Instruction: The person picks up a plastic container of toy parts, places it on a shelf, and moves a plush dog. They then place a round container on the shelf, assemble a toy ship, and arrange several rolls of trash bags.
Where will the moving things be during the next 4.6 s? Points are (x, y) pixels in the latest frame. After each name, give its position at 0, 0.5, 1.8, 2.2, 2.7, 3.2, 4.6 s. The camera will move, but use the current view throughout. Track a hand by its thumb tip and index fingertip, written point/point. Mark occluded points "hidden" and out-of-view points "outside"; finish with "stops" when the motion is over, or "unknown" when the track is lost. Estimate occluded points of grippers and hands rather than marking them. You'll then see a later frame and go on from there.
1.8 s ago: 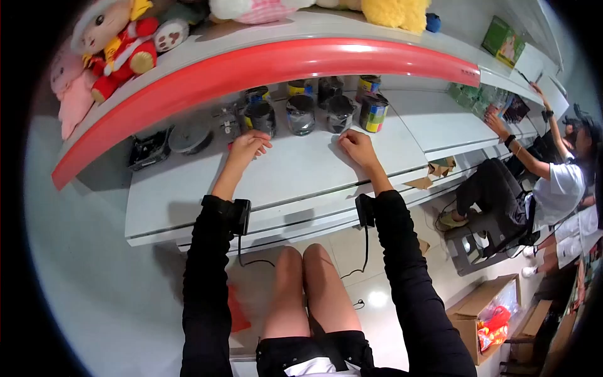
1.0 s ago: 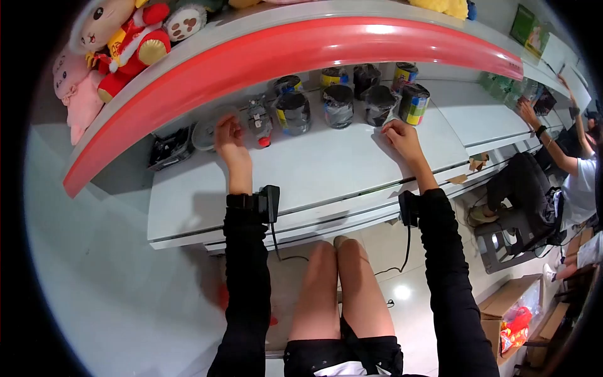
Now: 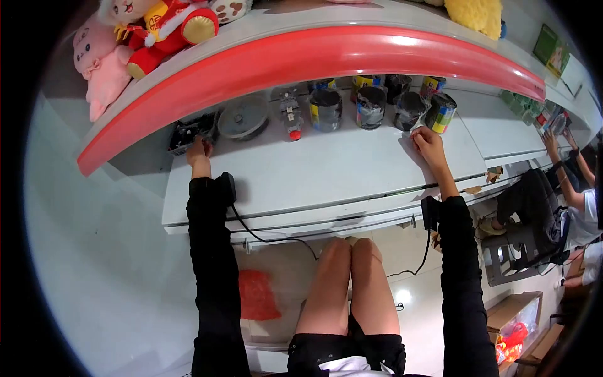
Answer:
clear rectangular container of toy parts: (191, 133) (181, 166) (154, 254) (252, 217) (374, 125) (490, 23) hidden
left hand: (196, 133)/(202, 140) (207, 171)/(214, 173) (162, 229)/(165, 250) (218, 239)/(214, 262) (269, 176)/(264, 188) (308, 130)/(255, 185) unknown
right hand: (415, 135)/(412, 138) (276, 164)/(279, 171) (255, 208)/(272, 215) (351, 207)/(373, 212) (438, 211)/(457, 212) (555, 180)/(560, 185) unknown

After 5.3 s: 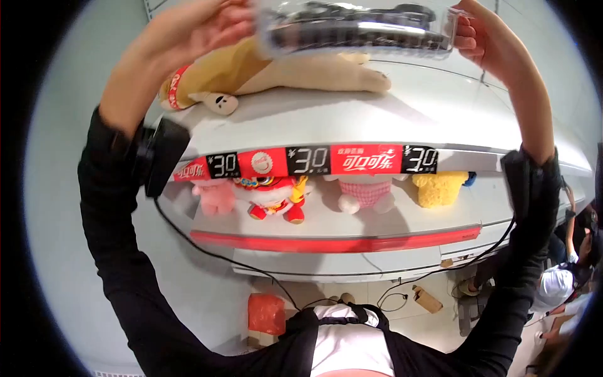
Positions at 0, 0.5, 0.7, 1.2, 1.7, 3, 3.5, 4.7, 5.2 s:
clear rectangular container of toy parts: (356, 28) (431, 71) (427, 72) (421, 70) (420, 70) (382, 68) (385, 65) (477, 28) (457, 8)
tan plush dog: (264, 71) (264, 71) (264, 71) (285, 64) (283, 66) (251, 76) (241, 75) (381, 61) (427, 61)
left hand: (225, 7)/(232, 22) (399, 51)/(391, 61) (384, 51)/(376, 56) (298, 60)/(304, 22) (293, 60)/(304, 28) (215, 99)/(238, 40) (183, 103)/(206, 44) (282, 73)/(300, 30) (386, 69)/(382, 38)
right hand: (451, 10)/(447, 22) (477, 65)/(482, 74) (472, 71)/(475, 77) (470, 70)/(476, 75) (468, 71)/(467, 80) (436, 61)/(442, 72) (439, 61)/(443, 70) (523, 34)/(524, 42) (500, 4)/(496, 8)

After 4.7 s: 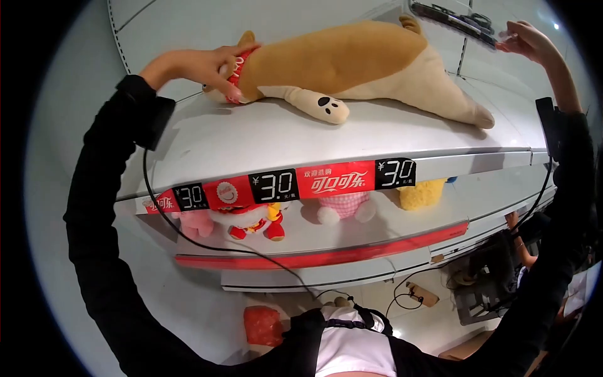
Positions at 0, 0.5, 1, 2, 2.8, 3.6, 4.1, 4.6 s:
clear rectangular container of toy parts: (452, 21) (429, 2) (317, 16) (151, 119) stops
tan plush dog: (349, 66) (399, 61) (393, 70) stops
left hand: (244, 90)/(261, 40) (355, 75)/(349, 40) unknown
right hand: (502, 24)/(503, 32) outside unknown

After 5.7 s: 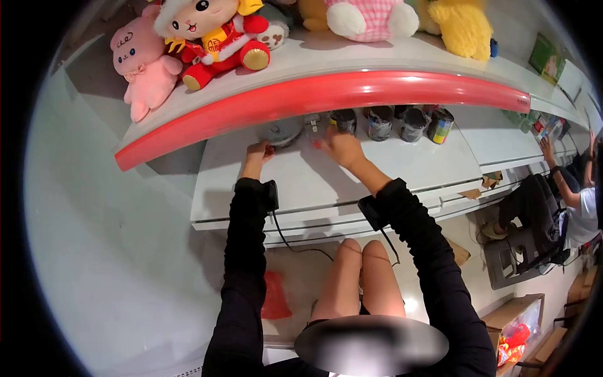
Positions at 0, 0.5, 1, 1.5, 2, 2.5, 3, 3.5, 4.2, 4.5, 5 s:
round lidded plastic container: (280, 132) (274, 169) (304, 206) (308, 150) outside hidden hidden hidden outside stops
left hand: (265, 138)/(267, 144) (254, 183)/(257, 187) (277, 225)/(278, 233) (245, 195)/(248, 210) (127, 39)/(129, 69) unknown
right hand: (319, 143)/(330, 140) (298, 165)/(303, 178) (336, 192)/(341, 202) (379, 164)/(389, 185) outside unknown

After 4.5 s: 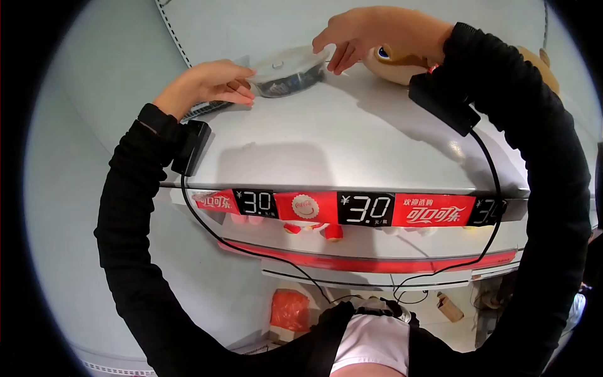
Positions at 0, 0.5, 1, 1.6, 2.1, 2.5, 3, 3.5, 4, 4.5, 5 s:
gray and red toy ship: (361, 243) (361, 243) (361, 243) (361, 243) (361, 243) (361, 243) (361, 243) (361, 243) (350, 221) (350, 235) (353, 291)
left hand: (256, 71)/(246, 89) (220, 69)/(213, 85) (328, 325)/(322, 318) (356, 267)/(355, 264) (345, 257)/(342, 256) (360, 263)/(357, 269) (362, 245)/(363, 249) (356, 244)/(352, 241) (357, 222)/(335, 215) (350, 232)/(343, 228) (345, 291)/(337, 276)
right hand: (316, 51)/(332, 54) (400, 25)/(385, 27) (445, 316)/(434, 300) (403, 271)/(400, 274) (400, 258)/(398, 260) (394, 259)/(393, 261) (386, 251)/(381, 253) (385, 268)/(380, 269) (385, 274)/(381, 275) (378, 269)/(375, 271) (370, 269)/(366, 263)

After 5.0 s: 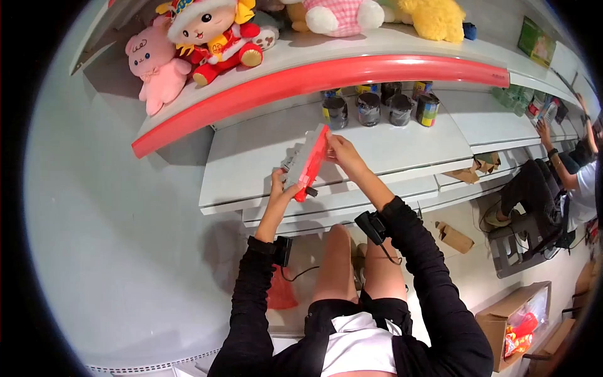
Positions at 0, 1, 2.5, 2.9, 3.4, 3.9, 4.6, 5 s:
gray and red toy ship: (307, 163) (318, 178) (335, 184) (334, 179) (352, 179) (352, 183) (352, 189) (350, 192)
left hand: (300, 181)/(286, 168) (313, 207)/(290, 175) (327, 210)/(306, 180) (327, 206)/(310, 176) (340, 217)/(331, 183) (340, 213)/(335, 196) (332, 202)/(331, 201) (336, 205)/(333, 202)
right hand: (327, 133)/(322, 139) (339, 176)/(327, 159) (355, 174)/(342, 173) (356, 161)/(336, 163) (371, 147)/(346, 151) (367, 151)/(340, 156) (362, 156)/(339, 164) (359, 159)/(336, 167)

